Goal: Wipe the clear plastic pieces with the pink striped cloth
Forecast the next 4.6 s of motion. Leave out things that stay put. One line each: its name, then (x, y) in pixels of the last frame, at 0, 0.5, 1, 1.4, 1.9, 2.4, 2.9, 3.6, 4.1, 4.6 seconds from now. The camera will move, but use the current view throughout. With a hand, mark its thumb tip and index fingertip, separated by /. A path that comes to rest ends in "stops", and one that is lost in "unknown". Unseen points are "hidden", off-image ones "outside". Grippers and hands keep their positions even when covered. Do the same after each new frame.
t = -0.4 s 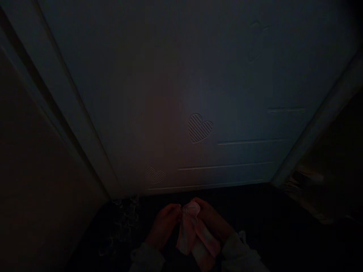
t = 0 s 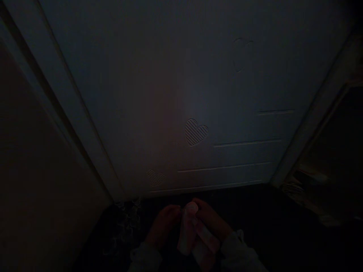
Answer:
pink striped cloth: (196, 233) (194, 226) (190, 221) (183, 208) (185, 220) (180, 224) (183, 223) (195, 219) stops
small clear plastic piece: (183, 210) (178, 206) (169, 204) (175, 203) (174, 204) (168, 210) (166, 217) (174, 219) (172, 221) (178, 223)
left hand: (179, 208)/(180, 208) (177, 206)/(176, 202) (167, 209)/(164, 200) (175, 213)/(174, 201) (171, 217)/(173, 199) (161, 220)/(165, 203) (160, 226)/(164, 211) (168, 231)/(170, 213) (169, 223)/(169, 220) (167, 218)/(173, 221)
right hand: (187, 206)/(185, 203) (189, 209)/(190, 206) (191, 204)/(189, 198) (184, 203)/(181, 192) (185, 208)/(181, 202) (183, 215)/(180, 215) (192, 217)/(177, 216) (190, 218)/(191, 222) (191, 224)/(190, 231) (190, 225)/(192, 229)

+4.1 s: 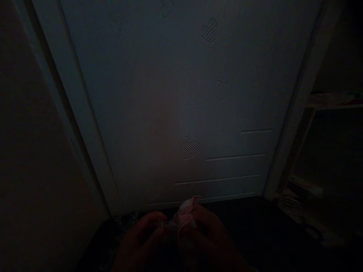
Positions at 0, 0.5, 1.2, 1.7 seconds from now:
pink striped cloth: (187, 223) (188, 222) (183, 229) (181, 226)
left hand: (165, 226)/(165, 225) (164, 221)/(169, 225) (158, 245)/(160, 222) (157, 241)/(159, 225)
right hand: (182, 224)/(182, 232) (182, 226)/(184, 231) (179, 233)/(176, 233) (184, 227)/(173, 234)

